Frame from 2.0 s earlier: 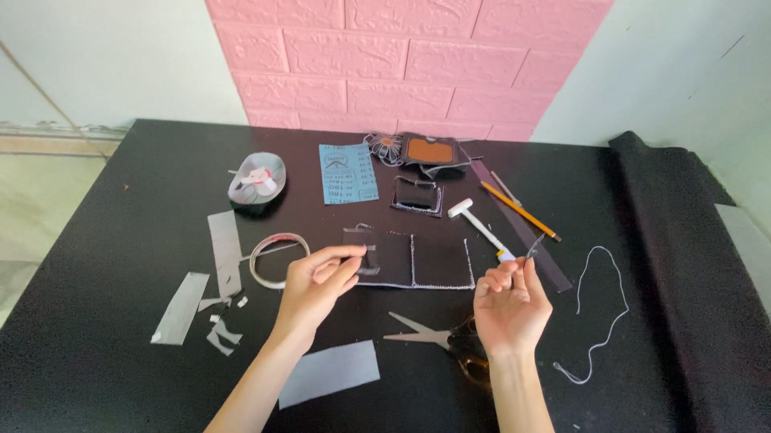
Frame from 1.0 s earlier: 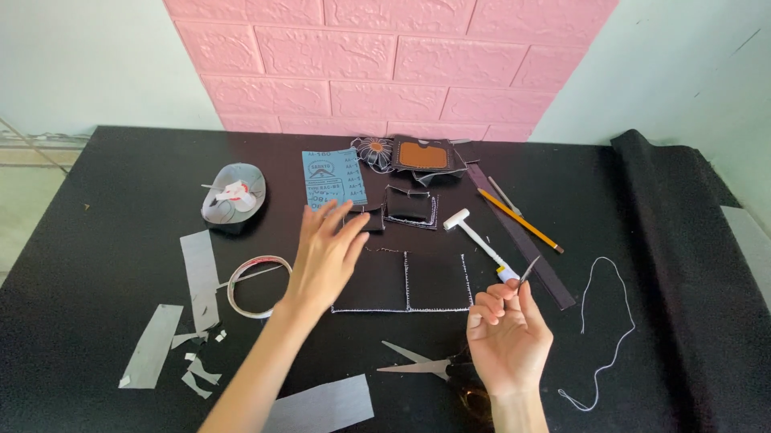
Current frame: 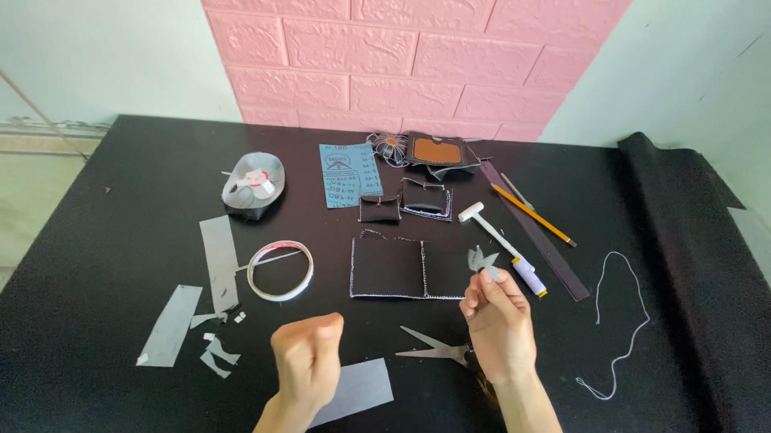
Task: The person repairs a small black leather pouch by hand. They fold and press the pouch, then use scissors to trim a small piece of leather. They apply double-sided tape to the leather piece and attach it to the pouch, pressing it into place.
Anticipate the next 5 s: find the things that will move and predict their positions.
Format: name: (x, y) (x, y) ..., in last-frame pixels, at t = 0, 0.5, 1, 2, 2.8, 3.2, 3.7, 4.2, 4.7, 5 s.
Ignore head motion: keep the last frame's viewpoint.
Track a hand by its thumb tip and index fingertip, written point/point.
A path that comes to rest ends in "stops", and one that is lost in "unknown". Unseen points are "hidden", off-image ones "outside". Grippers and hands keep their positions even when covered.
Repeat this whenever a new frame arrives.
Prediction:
leaf-shaped leather cutout: (483, 263) (518, 259) (492, 269) hidden (467, 343) (494, 255) (486, 261) (505, 257) (460, 270) (461, 273)
black bifold wallet with white stitching: (422, 268) (422, 268) (422, 268) (422, 268) (422, 268) (422, 268) (421, 270) (419, 275) (397, 286) (386, 298)
left hand: (326, 322)/(316, 360) (243, 309)/(277, 355) (217, 289)/(309, 246) (376, 357)/(419, 314) (440, 353)/(479, 366) (366, 305)/(369, 288) (368, 289)/(340, 291) (395, 282)/(387, 274) (334, 274)/(327, 258) (416, 337)/(408, 305)
right hand: (484, 277)/(489, 286) (518, 272)/(517, 277) (493, 281)/(497, 291) (380, 386)/(401, 413) (480, 346)/(489, 349) (494, 271)/(499, 269) (484, 274)/(489, 268) (501, 269)/(494, 263) (462, 284)/(470, 286) (465, 283)/(463, 287)

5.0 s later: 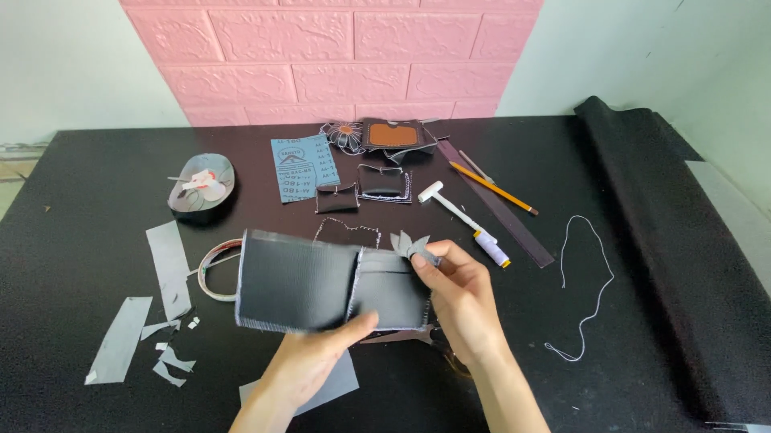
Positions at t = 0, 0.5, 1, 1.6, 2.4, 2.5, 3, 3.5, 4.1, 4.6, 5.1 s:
leaf-shaped leather cutout: (412, 249) (370, 281) (363, 282) (358, 278) (359, 279) (360, 279) (361, 281) (386, 295) (394, 392) (399, 387) (390, 392)
black bifold wallet with white stitching: (343, 285) (313, 277) (308, 283) (304, 282) (304, 282) (307, 281) (312, 280) (343, 298) (350, 403) stops
left hand: (374, 321)/(368, 291) (359, 307)/(372, 286) (356, 300)/(361, 271) (358, 298)/(354, 295) (353, 298)/(332, 254) (358, 300)/(344, 274) (358, 301)/(341, 265) (312, 310)/(304, 286) outside/(286, 415) outside/(395, 408) outside
right hand: (417, 258)/(415, 262) (379, 293)/(385, 287) (373, 297)/(388, 286) (384, 283)/(401, 269) (382, 285)/(399, 262) (379, 287)/(397, 261) (378, 290)/(406, 267) (404, 303)/(427, 275) (411, 398)/(427, 363) (417, 399)/(421, 391) (407, 406)/(408, 397)

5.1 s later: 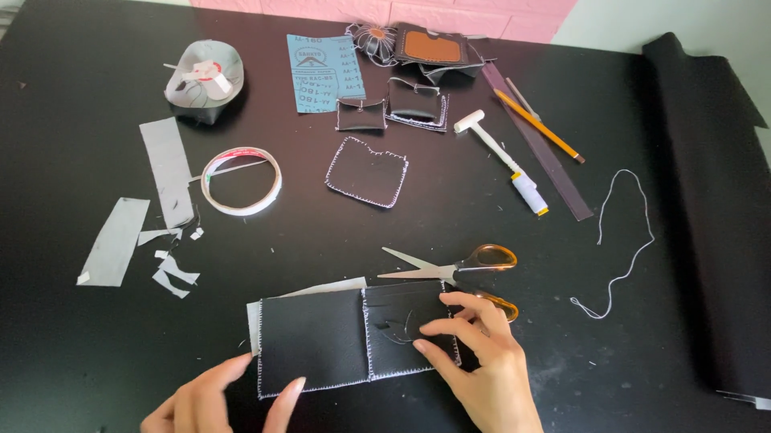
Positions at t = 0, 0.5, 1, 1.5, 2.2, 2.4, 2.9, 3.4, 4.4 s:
leaf-shaped leather cutout: (404, 327) (410, 324) (499, 293) (418, 325) (418, 321) (419, 322) (412, 320) (412, 321) (429, 274)
black bifold wallet with white stitching: (361, 336) (365, 331) (419, 328) (420, 335) (414, 336) (413, 336) (416, 338) (415, 339) (426, 344)
left hand: (299, 380)/(245, 362) (309, 382)/(262, 363) (461, 407)/(447, 367) (413, 374)/(418, 353) (389, 357)/(399, 308) (396, 355)/(393, 304) (396, 349)/(400, 336) (395, 358)/(405, 334) (418, 287)/(422, 280)
right hand: (421, 343)/(424, 335) (423, 347)/(421, 318) (514, 311)/(527, 284) (441, 330)/(442, 306) (426, 328)/(428, 318) (424, 329)/(426, 317) (420, 327)/(430, 315) (432, 335)/(433, 321) (442, 294)/(436, 289)

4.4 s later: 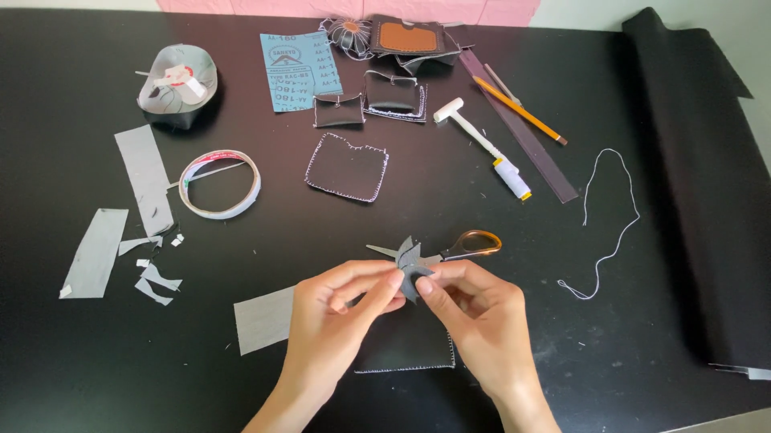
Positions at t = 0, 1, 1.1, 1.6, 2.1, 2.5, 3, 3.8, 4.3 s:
leaf-shaped leather cutout: (410, 266) (401, 269) (399, 269) (397, 274) (391, 275) (390, 284) (393, 270) (391, 270) (397, 270)
left hand: (397, 279)/(403, 271) (392, 291)/(399, 275) (391, 281)/(403, 273) (389, 291)/(401, 285) (392, 297)/(393, 285) (390, 295)/(401, 293) (389, 280)/(402, 276) (388, 285)/(397, 282) (396, 282)/(404, 294)
right hand: (423, 284)/(417, 280) (417, 285)/(416, 282) (416, 285)/(416, 281) (412, 289)/(412, 283) (412, 288)/(414, 279) (413, 287)/(407, 282) (411, 287)/(413, 266) (476, 242)/(475, 235) (478, 185)/(484, 165)

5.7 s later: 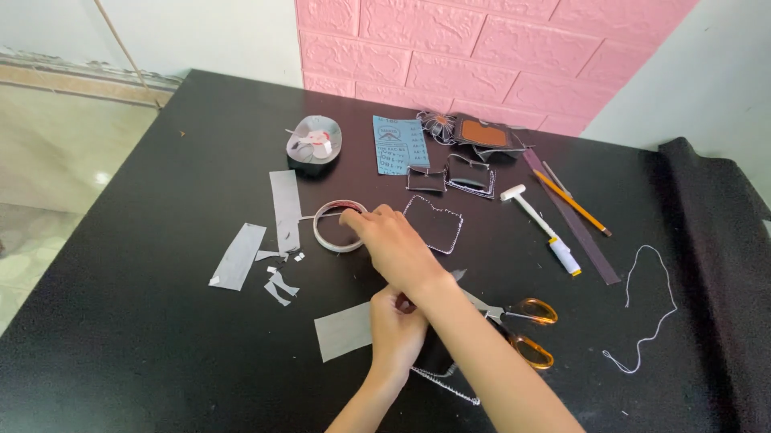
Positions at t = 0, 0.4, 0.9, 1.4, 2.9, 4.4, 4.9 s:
leaf-shaped leather cutout: (455, 277) (427, 275) (405, 274) (441, 291) (451, 300) (464, 313) (463, 307)
roll of double-sided tape: (341, 225) (405, 199) (450, 275) (452, 299) (430, 290) (421, 269) (416, 266)
left hand: (427, 300)/(423, 309) (432, 281)/(431, 276) (414, 278)/(411, 272) (446, 293)/(445, 294) (465, 305)/(467, 310) (452, 308)/(465, 316) (455, 303)/(464, 309)
right hand: (400, 247)/(351, 232) (403, 222)/(416, 191) (447, 297)/(453, 269) (476, 319)/(475, 306) (470, 312)/(477, 287) (477, 288)/(466, 295) (476, 276)/(466, 283)

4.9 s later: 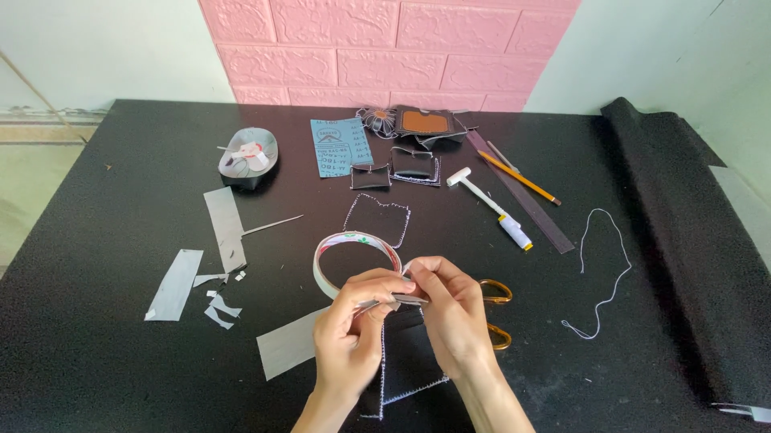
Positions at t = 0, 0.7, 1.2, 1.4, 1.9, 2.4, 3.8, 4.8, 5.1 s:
leaf-shaped leather cutout: (392, 301) (384, 265) (420, 241) (417, 249) (403, 245) (390, 242) (401, 247) stops
roll of double-sided tape: (357, 266) (335, 239) (395, 258) stops
small white piece of tape: hidden (463, 232) (443, 223) (435, 233) (435, 237) (433, 248) (410, 257) stops
left hand: (384, 298)/(392, 303) (389, 273)/(393, 262) (401, 253)/(414, 244) (400, 259)/(417, 250) (404, 254)/(408, 238) (388, 247)/(394, 238) (402, 258)/(406, 246) stops
right hand: (417, 266)/(408, 275) (461, 244)/(460, 222) (453, 232)/(440, 223) (423, 254)/(428, 235) (419, 252)/(430, 233) (435, 254)/(431, 244) (416, 257)/(409, 255) stops

